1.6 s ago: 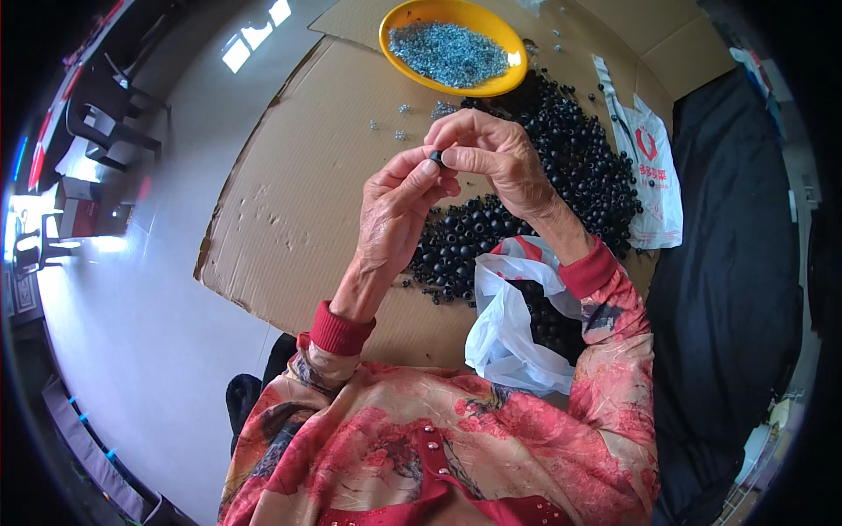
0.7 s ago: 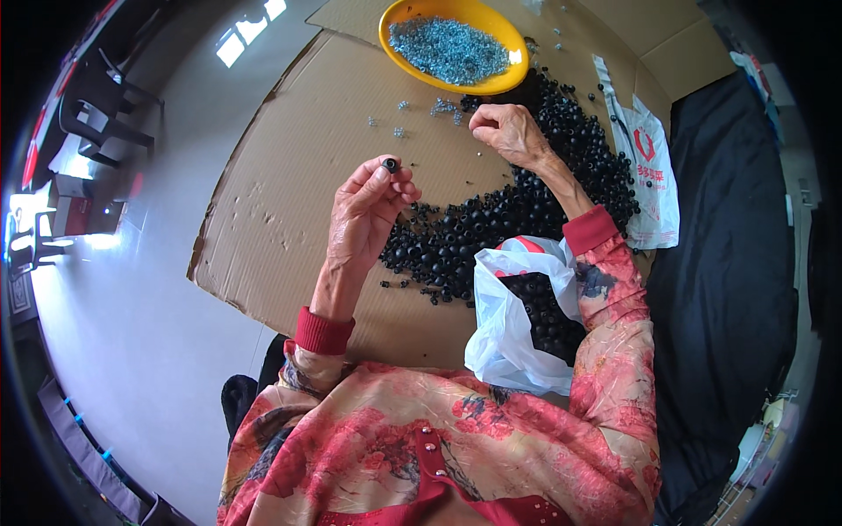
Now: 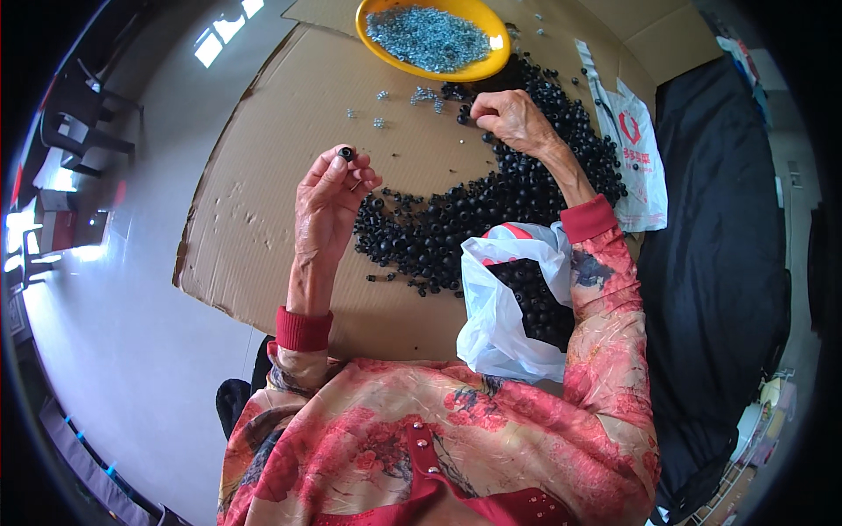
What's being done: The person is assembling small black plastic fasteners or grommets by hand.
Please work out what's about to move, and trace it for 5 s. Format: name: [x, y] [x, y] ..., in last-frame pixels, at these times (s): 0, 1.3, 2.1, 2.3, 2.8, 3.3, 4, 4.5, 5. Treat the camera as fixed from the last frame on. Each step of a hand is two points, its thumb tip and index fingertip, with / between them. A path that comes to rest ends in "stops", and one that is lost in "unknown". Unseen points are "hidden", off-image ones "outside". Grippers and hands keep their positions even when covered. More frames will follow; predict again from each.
round black plastic fastener shell: [346, 154] [356, 159] [408, 155] [436, 160] [433, 158] [445, 156] [450, 140] [454, 141] [456, 143]
left hand: [339, 161]/[352, 151] [349, 163]/[360, 157] [396, 160]/[414, 152] [419, 162]/[441, 153] [419, 161]/[438, 149] [430, 154]/[452, 147] [431, 141]/[455, 133] [438, 149]/[453, 131] [434, 142]/[459, 136]
right hand: [485, 117]/[479, 118] [493, 172]/[488, 160] [470, 134]/[460, 125] [471, 140]/[462, 130] [462, 148]/[457, 136] [483, 137]/[476, 125] [480, 137]/[480, 124] stops

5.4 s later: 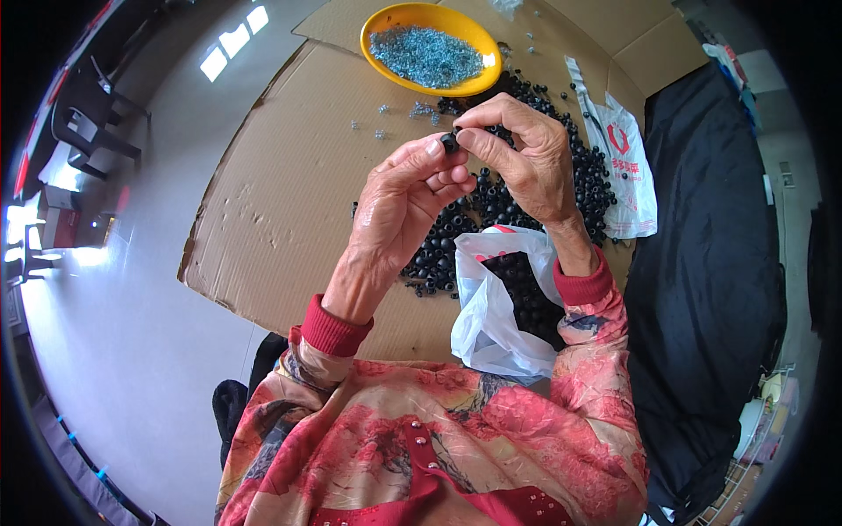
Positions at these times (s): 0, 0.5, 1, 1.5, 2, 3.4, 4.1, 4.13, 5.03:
round black plastic fastener shell: hidden hidden hidden hidden hidden hidden [470, 155] [467, 157] [404, 137]
left hand: [428, 143]/[450, 143] [429, 145]/[451, 145] [434, 148]/[455, 146] [432, 149]/[452, 145] [435, 153]/[451, 148] [381, 148]/[392, 146] [437, 161]/[448, 156] [445, 161]/[457, 155] [386, 138]/[407, 141]
right hand: [465, 134]/[465, 126] [469, 143]/[468, 131] [478, 140]/[470, 134] [469, 140]/[465, 136] [466, 161]/[472, 141] [536, 208]/[539, 199] [477, 163]/[483, 153] [473, 163]/[480, 151] [459, 133]/[453, 119]

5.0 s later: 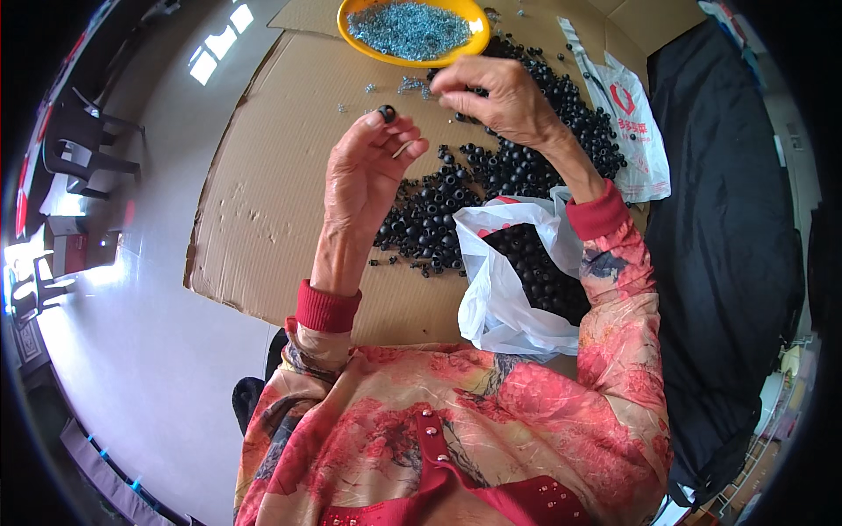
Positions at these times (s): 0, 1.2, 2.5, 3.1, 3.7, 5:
round black plastic fastener shell: [387, 114] [407, 131] [351, 136] [360, 129] [383, 125] [353, 129]
left hand: [367, 118]/[390, 118] [391, 134]/[409, 129] [338, 142]/[350, 140] [347, 137]/[365, 131] [369, 127]/[386, 123] [337, 135]/[354, 129]
right hand: [446, 103]/[438, 89] [430, 126]/[422, 114] [445, 92]/[438, 90] [405, 107]/[407, 103] [401, 134]/[390, 113] [427, 141]/[424, 141]

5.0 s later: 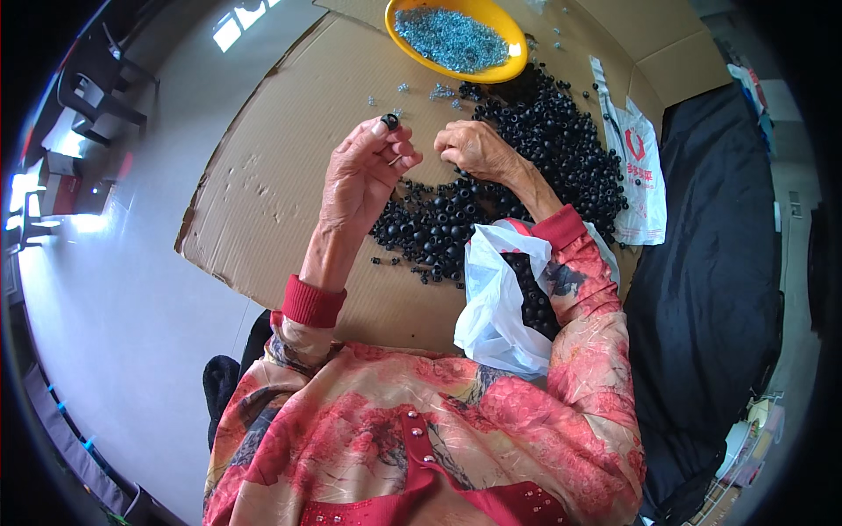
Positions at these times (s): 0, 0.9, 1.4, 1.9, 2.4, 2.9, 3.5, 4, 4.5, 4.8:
round black plastic fastener shell: [389, 122] [443, 124] [452, 122] [459, 124] [460, 124] [462, 120] [464, 125] [464, 131] stops
left hand: [373, 125]/[390, 123] [421, 129]/[440, 128] [428, 125]/[450, 124] [441, 129]/[455, 122] [443, 132]/[457, 124] [442, 125]/[457, 120] [439, 127]/[462, 127] [436, 127]/[458, 132] stops
right hand: [450, 150]/[446, 149] [484, 107]/[464, 98] [495, 110]/[493, 91] [472, 128]/[476, 104] [482, 113]/[475, 100] [477, 134]/[474, 98] [476, 140]/[477, 104] [473, 147]/[478, 111] [468, 145]/[471, 121] [469, 148]/[473, 124]

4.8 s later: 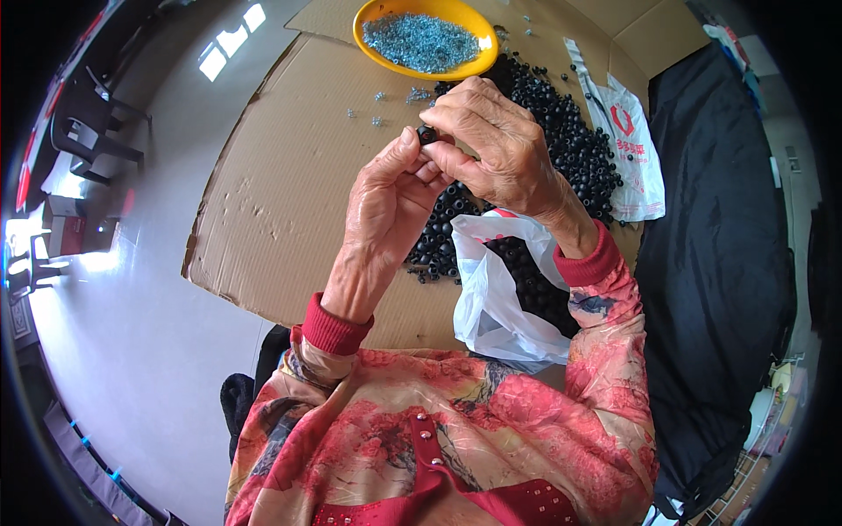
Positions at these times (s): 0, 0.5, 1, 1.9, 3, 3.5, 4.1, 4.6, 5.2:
round black plastic fastener shell: hidden hidden hidden hidden [441, 133] [440, 158] [442, 173] [412, 174] [355, 153]
left hand: [401, 130]/[427, 134] [405, 135]/[429, 141] [399, 141]/[431, 140] [373, 151]/[388, 148] [421, 143]/[444, 143] [428, 164]/[439, 150] [428, 186]/[434, 160] [398, 178]/[415, 173] [344, 157]/[355, 152]
right hand: [437, 144]/[434, 121] [437, 147]/[437, 127] [440, 158]/[439, 140] [476, 132]/[477, 121] [453, 138]/[435, 128] [452, 169]/[439, 140] [452, 182]/[431, 152] [446, 170]/[434, 148] [387, 124]/[387, 115]

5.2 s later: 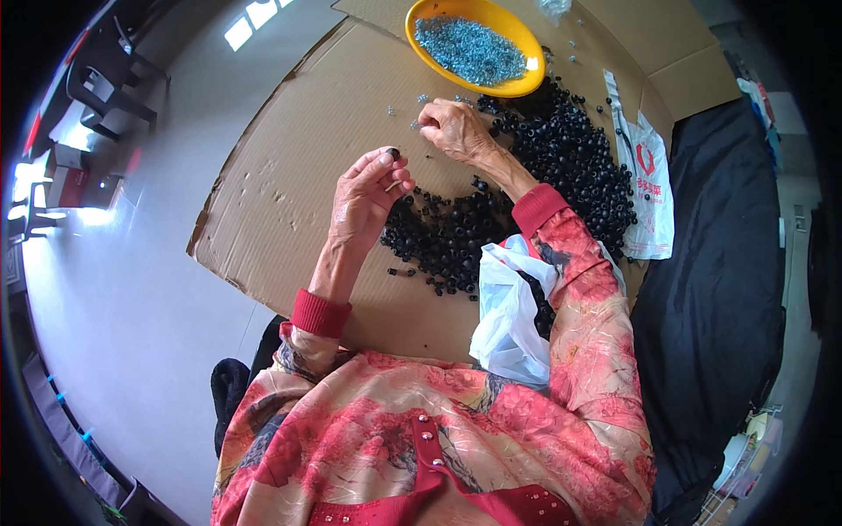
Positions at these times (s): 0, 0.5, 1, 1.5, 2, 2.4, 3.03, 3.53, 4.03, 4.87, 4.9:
round black plastic fastener shell: [393, 154] [421, 156] [440, 156] [412, 148] [425, 152] [463, 154] [481, 154] [492, 156] [501, 169] [497, 161] [498, 161]
small black plastic plunger: hidden hidden hidden hidden hidden [482, 153] [507, 155] [504, 155] [509, 163] [508, 150] [508, 150]
tiny metal spring: [416, 125] [434, 153] hidden hidden hidden hidden hidden hidden hidden hidden hidden
left hand: [382, 157]/[393, 153] [406, 159]/[422, 152] [426, 160]/[442, 150] [397, 149]/[413, 144] [410, 154]/[426, 153] [445, 156]/[464, 150] [464, 155]/[479, 148] [473, 157]/[488, 148] [475, 157]/[494, 162] stops
right hand: [424, 127]/[425, 118] [442, 153]/[445, 143] [446, 165]/[452, 154] [485, 171]/[483, 171] [477, 170]/[473, 169] [489, 158]/[484, 148] [515, 162]/[507, 142] [510, 160]/[502, 145] [519, 162]/[506, 154] [519, 154]/[511, 145] [519, 153]/[512, 145]

